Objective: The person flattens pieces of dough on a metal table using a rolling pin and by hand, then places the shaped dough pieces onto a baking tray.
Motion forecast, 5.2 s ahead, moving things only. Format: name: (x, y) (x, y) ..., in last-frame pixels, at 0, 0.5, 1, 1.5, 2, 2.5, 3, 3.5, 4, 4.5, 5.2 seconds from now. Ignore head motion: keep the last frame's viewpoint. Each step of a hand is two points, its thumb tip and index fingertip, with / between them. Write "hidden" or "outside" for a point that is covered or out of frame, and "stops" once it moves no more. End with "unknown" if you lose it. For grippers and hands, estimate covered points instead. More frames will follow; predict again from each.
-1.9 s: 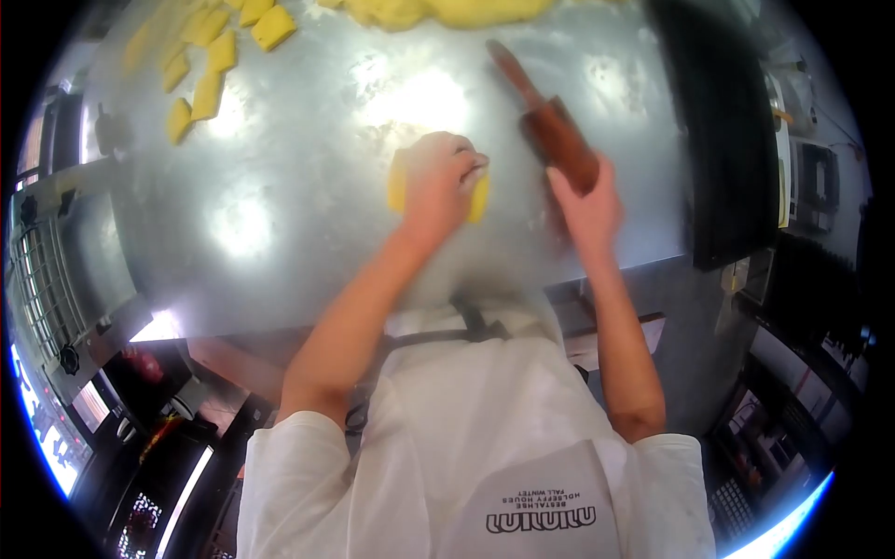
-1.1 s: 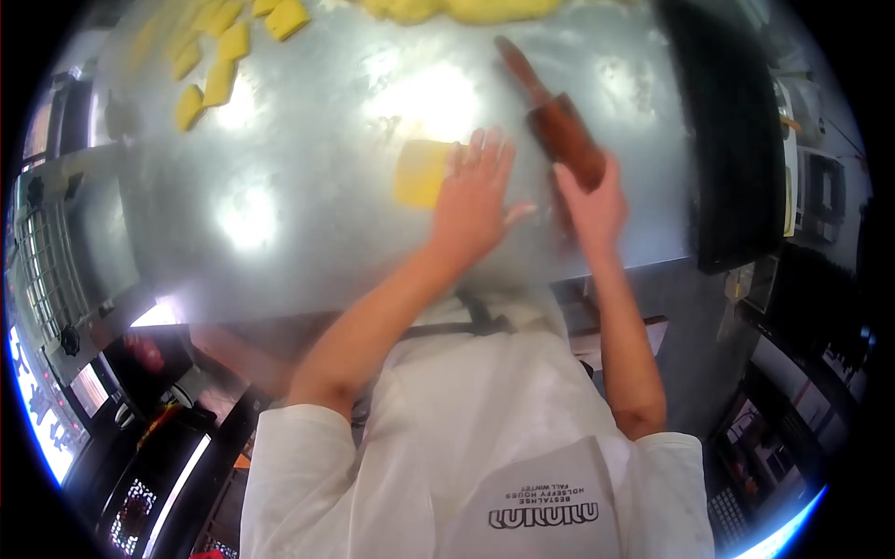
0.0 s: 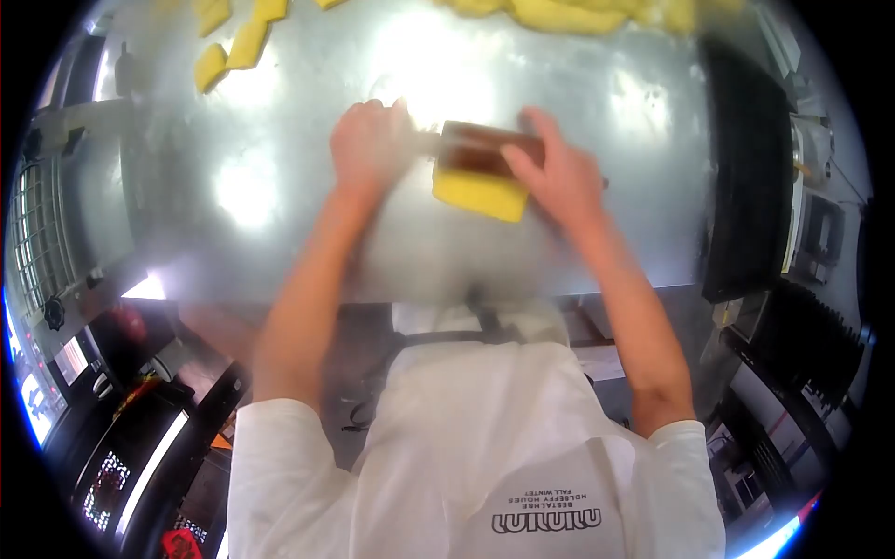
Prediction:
wooden rolling pin: (487, 151) (552, 114) (594, 112) stops
yellow dough piece: (481, 183) (481, 183) (507, 184) (635, 208) (737, 263) (725, 266) (726, 269) (721, 263) (734, 266) (723, 264) (718, 259)
left hand: (402, 126)/(393, 137) (427, 121)/(408, 116) (487, 177)/(477, 165) (672, 211)/(675, 190) (762, 243)/(756, 226) (741, 251)/(737, 237) (736, 252)/(736, 238) (734, 241)/(735, 232) (737, 267)/(744, 256) (723, 295)/(730, 264) (727, 303)/(737, 273)
right hand: (496, 173)/(528, 123) (577, 123)/(596, 110) (630, 163)/(650, 145) (658, 207)/(633, 178) (751, 291)/(745, 289) (740, 290)/(737, 297) (755, 282)/(752, 280) (738, 278)/(731, 279) (751, 262)/(749, 261) (743, 246)/(750, 242) (739, 281)/(744, 280)

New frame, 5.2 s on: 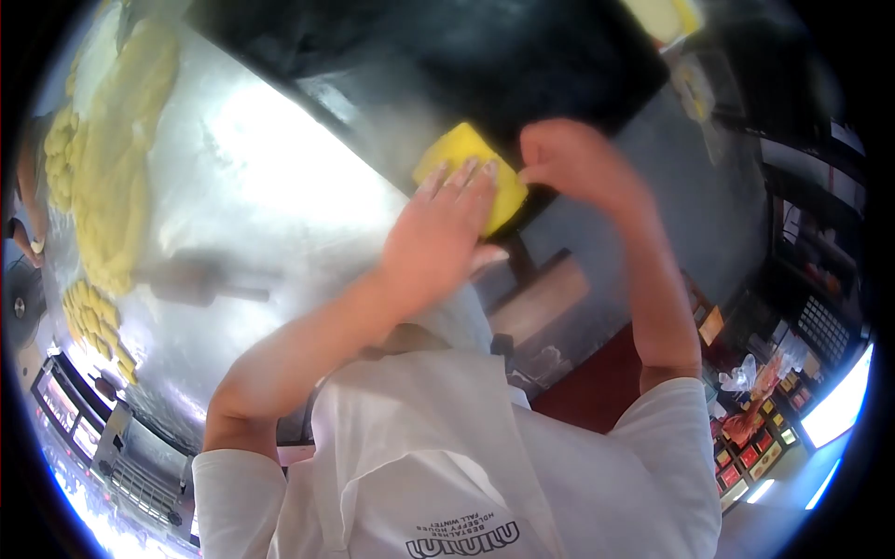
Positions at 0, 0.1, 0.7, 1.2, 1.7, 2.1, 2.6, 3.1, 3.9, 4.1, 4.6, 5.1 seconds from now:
wooden rolling pin: (187, 278) (187, 278) (187, 278) (187, 278) (187, 278) (189, 279) (213, 301) (245, 269) (250, 252) (249, 250) (245, 250) (247, 265)
yellow dough piece: (124, 360) (124, 360) (124, 360) (124, 360) (124, 360) (124, 360) (121, 361) (129, 360) (172, 352) (189, 334) (197, 333) (226, 347)
left hand: (498, 253)/(491, 185) (499, 253)/(491, 182) (501, 253)/(491, 182) (486, 241)/(491, 186) (250, 323)/(239, 299) (240, 377)/(208, 363) (121, 364)/(116, 363) (125, 362)/(123, 364) (146, 333)/(126, 321) (171, 307)/(149, 291) (189, 346)/(178, 342) (240, 375)/(214, 363)
right hand: (528, 177)/(541, 163) (527, 183)/(542, 166) (532, 166)/(537, 156) (520, 156)/(520, 148) (289, 252)/(276, 202) (224, 312)/(204, 273) (234, 329)/(212, 282) (261, 285)/(250, 258) (258, 276)/(257, 243) (256, 275)/(256, 242) (254, 279)/(249, 243) (256, 294)/(247, 250)

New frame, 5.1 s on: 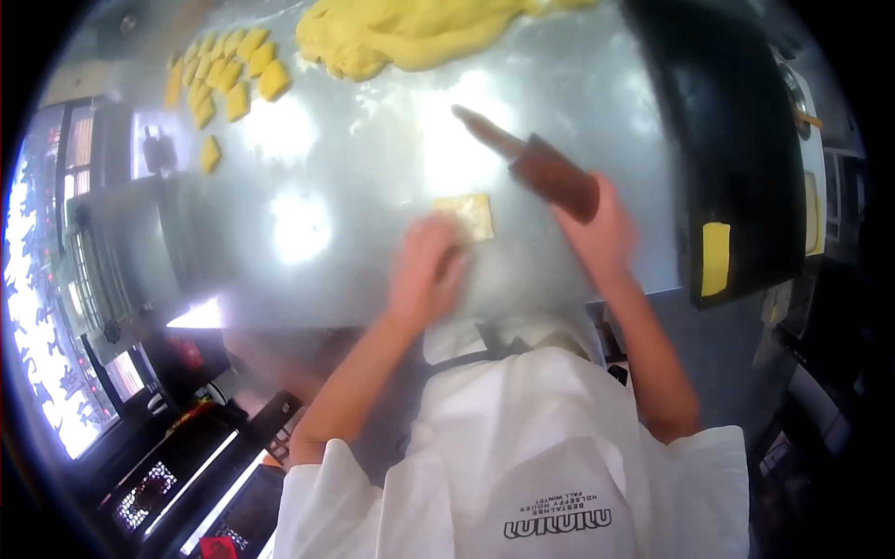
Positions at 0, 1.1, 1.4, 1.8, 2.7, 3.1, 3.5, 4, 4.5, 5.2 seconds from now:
wooden rolling pin: (554, 177) (506, 151) (506, 151) (549, 161) (452, 217) (468, 220) (480, 215) (609, 169) (598, 168) (559, 172)
yellow dough piece: (464, 219) (422, 188) (318, 180) (453, 213) (468, 198) (468, 198) (468, 198) (486, 219) (463, 203) (476, 214)
left hand: (462, 256)/(458, 221) (400, 180)/(399, 170) (314, 175)/(308, 166) (429, 222)/(410, 186) (388, 204)/(385, 216) (406, 219)/(403, 235) (416, 212)/(407, 229) (482, 205)/(463, 193) (456, 201)/(430, 186) (520, 216)/(476, 164)
right hand: (557, 206)/(594, 172) (576, 115)/(523, 96) (472, 200)/(461, 189) (560, 201)/(598, 163) (496, 222)/(498, 175) (496, 228)/(497, 168) (507, 227)/(514, 171) (639, 191)/(644, 179) (625, 194)/(631, 180) (567, 202)/(597, 159)

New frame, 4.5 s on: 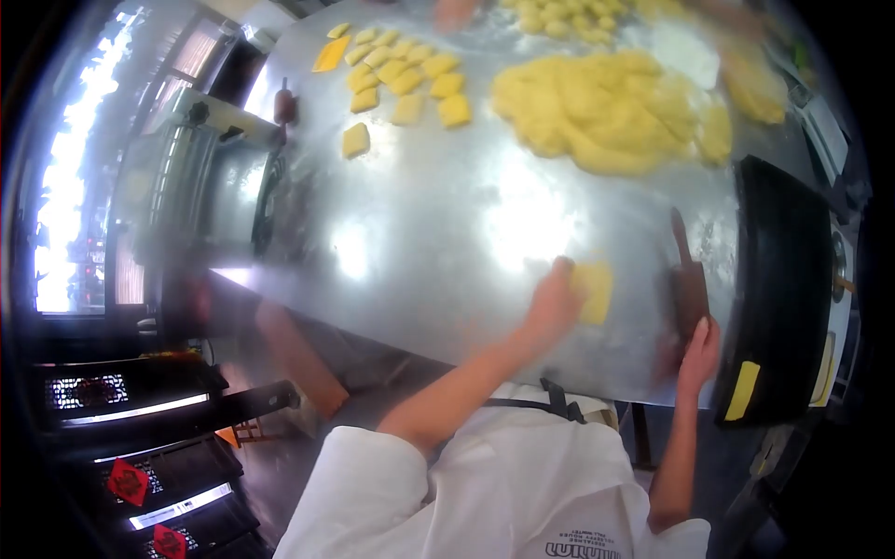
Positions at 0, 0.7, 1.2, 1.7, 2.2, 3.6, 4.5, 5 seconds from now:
wooden rolling pin: (691, 298) (671, 293) (602, 269) (604, 302) (616, 300) (579, 320) (663, 310) (595, 292)
yellow dough piece: (587, 292) (596, 305) (592, 293) (592, 293) (592, 293) (592, 293) (557, 293) (557, 292)
left hand: (584, 289)/(567, 269) (630, 317)/(614, 267) (558, 242)/(537, 260) (550, 284)/(534, 297) (555, 255)/(543, 264) (535, 274)/(524, 282) (537, 293)/(528, 286) (538, 272)/(530, 241)
right hand: (702, 323)/(706, 314) (663, 317)/(693, 291) (622, 254)/(631, 249) (616, 302)/(630, 281) (637, 290)/(646, 280) (586, 333)/(611, 298) (662, 332)/(667, 330) (586, 319)/(602, 313)

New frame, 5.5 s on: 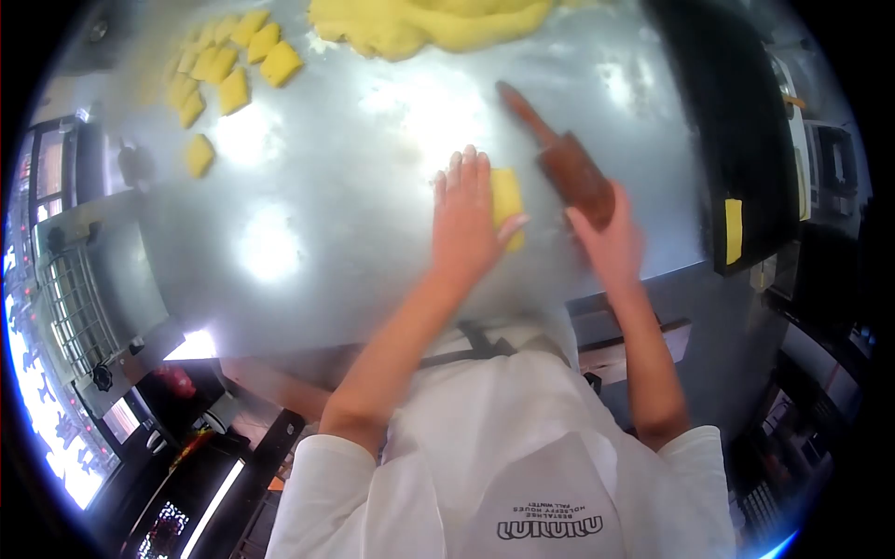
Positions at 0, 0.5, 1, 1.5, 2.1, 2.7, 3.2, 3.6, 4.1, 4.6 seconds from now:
wooden rolling pin: (576, 179) (482, 197) (498, 237) (501, 251) (604, 168) (604, 164) (600, 165) (600, 165) (599, 165) (500, 177)
left hand: (516, 214)/(478, 157) (412, 177)/(403, 196) (424, 224)/(416, 235) (426, 228)/(416, 241) (509, 263)/(522, 203) (538, 243)/(509, 177) (543, 235)/(505, 169) (526, 230)/(485, 171) (443, 181)/(414, 149) (433, 153)/(415, 183)
right hand: (571, 213)/(607, 182) (515, 187)/(528, 162) (512, 245)/(529, 193) (511, 269)/(536, 211) (609, 191)/(630, 179) (606, 190)/(630, 178) (603, 192)/(629, 179) (603, 192)/(627, 179) (599, 194)/(623, 174) (527, 173)/(538, 139)

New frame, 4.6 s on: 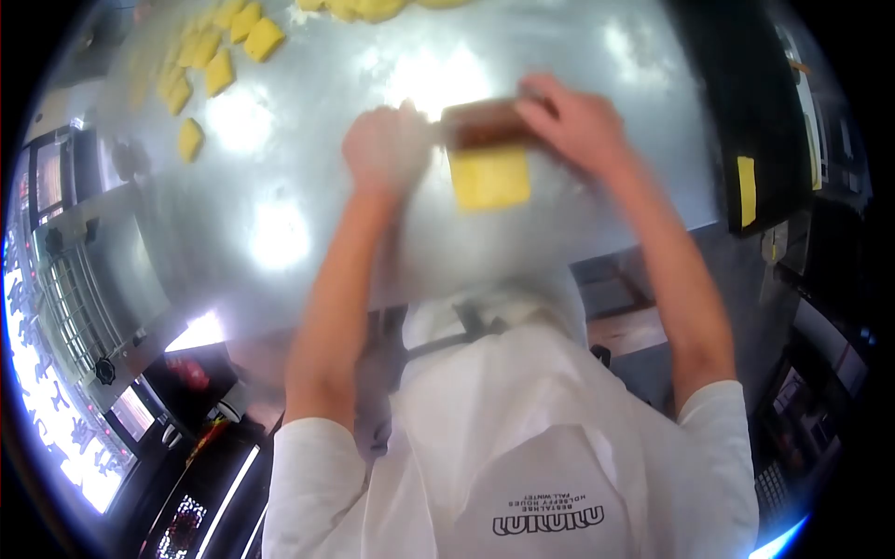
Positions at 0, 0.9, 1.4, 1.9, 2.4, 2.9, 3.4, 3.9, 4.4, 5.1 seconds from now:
wooden rolling pin: (492, 126) (618, 98) (623, 95) (619, 95) (564, 118) (596, 83) (536, 154) (542, 154) (623, 100) (629, 103)
yellow dough piece: (488, 166) (495, 167) (525, 122) (521, 127) (511, 117) (522, 119) (515, 115) (515, 115) (515, 132) (515, 132)
left hand: (418, 105)/(403, 139) (485, 141)/(472, 122) (508, 161)/(512, 133) (520, 87)/(515, 58) (468, 109)/(441, 74) (528, 107)/(488, 60) (451, 135)/(437, 162) (456, 135)/(447, 143) (518, 195)/(516, 120) (490, 147)/(478, 96)
right hand: (521, 119)/(532, 87) (648, 117)/(650, 113) (652, 118)/(650, 116) (643, 115)/(642, 115) (572, 146)/(578, 135) (602, 119)/(624, 81) (561, 160)/(563, 96) (567, 168)/(576, 111) (650, 122)/(656, 111) (657, 128)/(671, 115)

